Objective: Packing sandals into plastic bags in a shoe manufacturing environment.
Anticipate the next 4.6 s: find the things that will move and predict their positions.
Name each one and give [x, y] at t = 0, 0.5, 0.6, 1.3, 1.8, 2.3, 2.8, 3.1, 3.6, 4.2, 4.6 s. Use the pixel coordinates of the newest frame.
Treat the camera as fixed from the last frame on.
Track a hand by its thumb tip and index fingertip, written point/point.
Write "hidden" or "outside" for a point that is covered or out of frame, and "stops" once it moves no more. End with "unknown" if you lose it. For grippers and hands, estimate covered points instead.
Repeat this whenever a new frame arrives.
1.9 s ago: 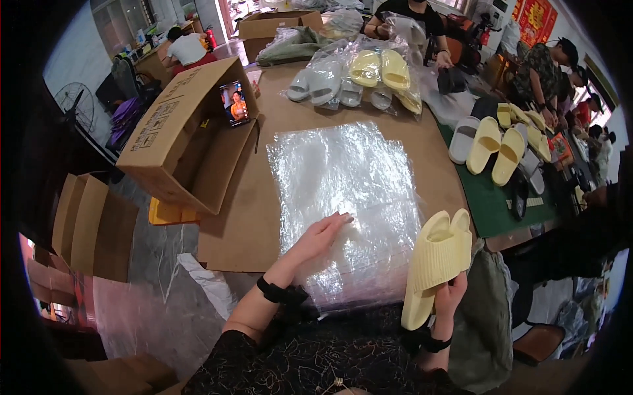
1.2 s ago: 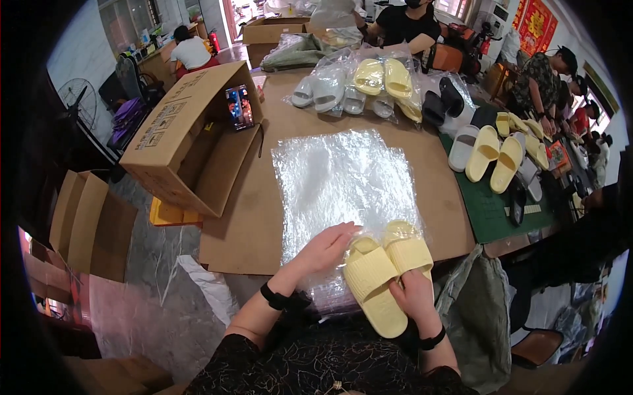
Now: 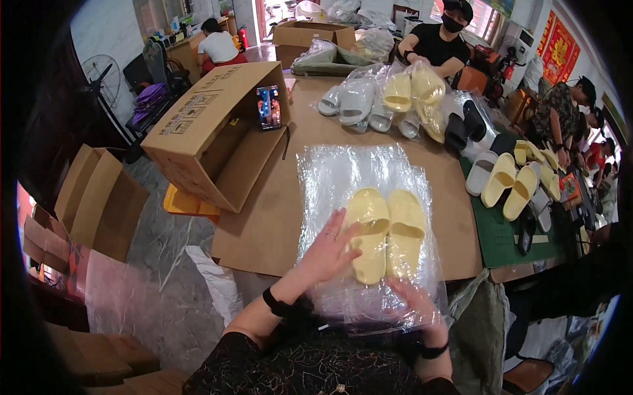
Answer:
pair of yellow sandals: [386, 235] [386, 235] [386, 235] [384, 228] [451, 275] [441, 348] hidden hidden hidden hidden hidden
pair of yellow sandals: hidden hidden hidden [580, 225] [580, 225] [580, 225] [580, 225] [518, 218] [508, 203] [477, 185] [416, 213]
clear plastic bag: [381, 249] [381, 244] [381, 244] [384, 238] [456, 286] [445, 356] hidden hidden hidden hidden hidden
left hand: [359, 252]/[357, 224] [352, 243]/[346, 216] [351, 243]/[345, 216] [352, 246]/[342, 216] [344, 246]/[337, 216] unknown
right hand: [384, 297]/[387, 274] [453, 236]/[451, 239] [400, 239]/[407, 236] [383, 231]/[390, 236] [452, 285]/[451, 286] [441, 353]/[440, 353] [489, 281]/[493, 278] [505, 229]/[520, 243] [492, 220]/[516, 213] [461, 210]/[485, 177] [422, 219]/[430, 189]

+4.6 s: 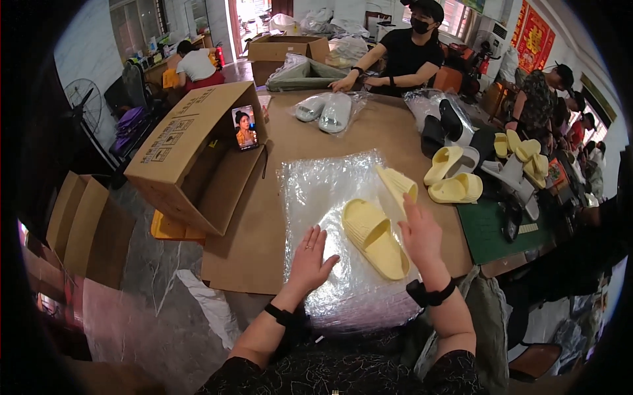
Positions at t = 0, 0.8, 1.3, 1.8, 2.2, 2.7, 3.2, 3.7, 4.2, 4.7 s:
pair of yellow sandals: [386, 225] [382, 230] [383, 233] [400, 225] [425, 249] [413, 262] [434, 293] [423, 295] [384, 299] [407, 298]
left hand: [337, 257]/[323, 232] [338, 256]/[324, 231] [339, 257]/[324, 232] [340, 257]/[324, 232] [338, 257]/[326, 233] [331, 258]/[325, 234] [348, 287]/[353, 265] [342, 260]/[350, 251] [348, 265]/[351, 250] [344, 278]/[352, 258]
right hand: [403, 224]/[407, 194] [408, 244]/[407, 223] [393, 238]/[405, 219] [413, 219]/[417, 218] [437, 241]/[436, 225] [419, 261]/[423, 262] [442, 290]/[443, 279] [423, 297]/[429, 284] [392, 306]/[392, 294] [410, 300]/[411, 287]

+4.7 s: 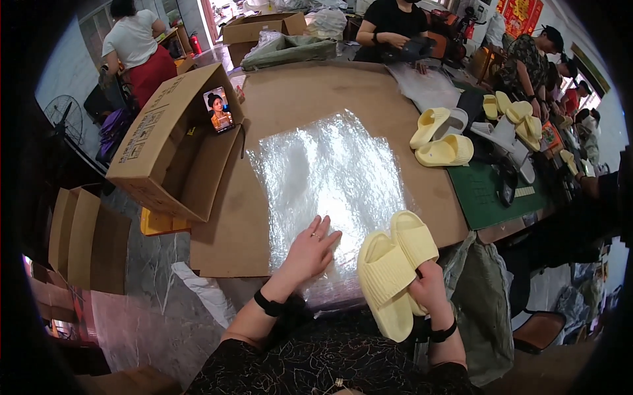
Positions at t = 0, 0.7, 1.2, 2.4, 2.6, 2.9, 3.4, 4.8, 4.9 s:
pair of yellow sandals: [398, 271] [371, 254] [359, 216] [365, 218] [382, 238] [468, 284] [447, 319] hidden hidden
pair of yellow sandals: [439, 141] [439, 141] [439, 141] [439, 141] [439, 141] [439, 141] [439, 141] [435, 153] [431, 162]
clear plastic bag: [340, 212] [361, 216] [356, 226] [362, 223] [382, 242] [466, 292] [447, 319] hidden hidden
left hand: [334, 252]/[340, 231] [362, 268]/[379, 252] [348, 286]/[362, 253] [325, 234]/[307, 207] [321, 236]/[315, 212] [316, 235]/[312, 213] [308, 246]/[311, 225] [308, 251]/[306, 235] [308, 251]/[307, 235]
right hand: [403, 271]/[404, 257] [374, 259]/[380, 252] [355, 241]/[368, 216] [366, 217]/[375, 218] [392, 239]/[398, 240] [476, 288]/[477, 289] [473, 297]/[478, 302] [424, 180]/[420, 172] [428, 198]/[423, 189]

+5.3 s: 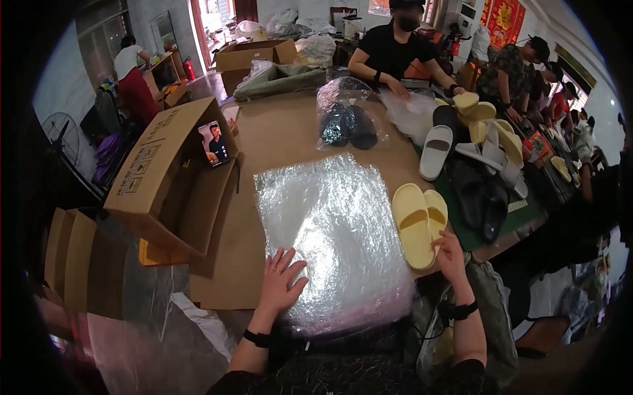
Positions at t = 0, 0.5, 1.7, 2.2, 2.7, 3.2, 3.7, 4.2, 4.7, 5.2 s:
pair of yellow sandals: [419, 223] [421, 212] [371, 250] [346, 255] [374, 245] [438, 281] [431, 285] [387, 299] [382, 298] [383, 293]
left hand: [305, 280]/[304, 265] [310, 277]/[309, 262] [311, 277]/[308, 261] [311, 277]/[307, 260] [331, 292]/[331, 268] [338, 288]/[340, 265] [331, 274]/[340, 263] [328, 265]/[336, 257] [329, 269]/[336, 259] [352, 290]/[366, 276]
right hand: [439, 251]/[434, 242] [420, 201]/[428, 209] [386, 252]/[388, 249] [347, 249]/[362, 245] [383, 243]/[391, 250] [452, 282]/[450, 280] [440, 287]/[439, 282] [395, 310]/[397, 294] [386, 307]/[397, 303] [374, 299]/[386, 299]

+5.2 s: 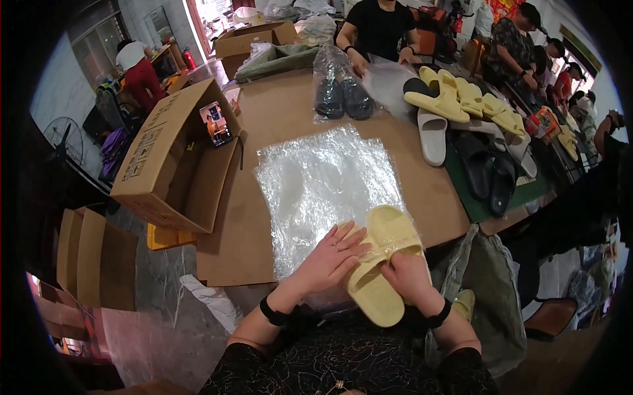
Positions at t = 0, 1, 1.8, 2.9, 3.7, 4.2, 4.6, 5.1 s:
pair of yellow sandals: [386, 261] [349, 214] [333, 215] [492, 261] [482, 281] [493, 285] [508, 272] [508, 272]
clear plastic bag: [348, 217] [345, 233] [332, 224] [494, 273] [476, 286] [489, 289] [505, 274] [505, 274]
green woven sack: [480, 301] [480, 301] [480, 301] [480, 301] [480, 301] [480, 301] [480, 301] [513, 273]
left hand: [355, 260]/[370, 245] [360, 292]/[380, 268] [324, 244]/[314, 214] [315, 243]/[302, 216] [307, 243]/[300, 216] [296, 244]/[294, 218] stops
right hand: [379, 270]/[391, 270] [355, 230]/[362, 221] [348, 216]/[364, 218] [483, 268]/[477, 263] [448, 289]/[448, 290] [441, 305]/[454, 304] [424, 293]/[426, 293] [404, 276]/[400, 276]

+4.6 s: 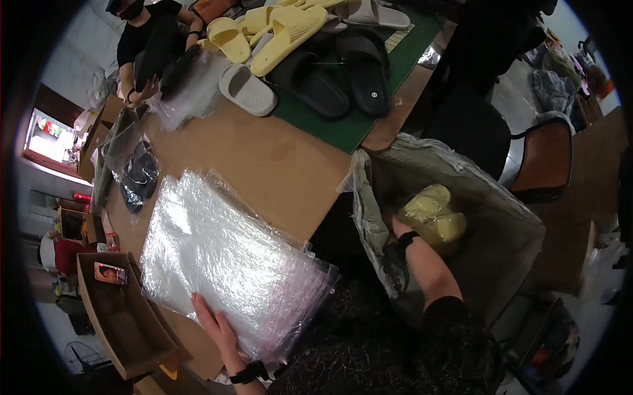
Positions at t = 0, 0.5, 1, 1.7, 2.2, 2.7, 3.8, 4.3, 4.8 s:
green woven sack: [447, 225] [444, 223] [445, 228] [443, 224] [439, 232] [434, 224] [439, 235] [444, 228] [446, 223]
right hand: [388, 223]/[392, 219] [350, 233]/[348, 233] [361, 206]/[359, 207] [409, 191]/[406, 189] [403, 184]/[396, 175] [393, 202]/[385, 203] [442, 185]/[437, 187] [489, 183]/[489, 174] [381, 260]/[375, 252]

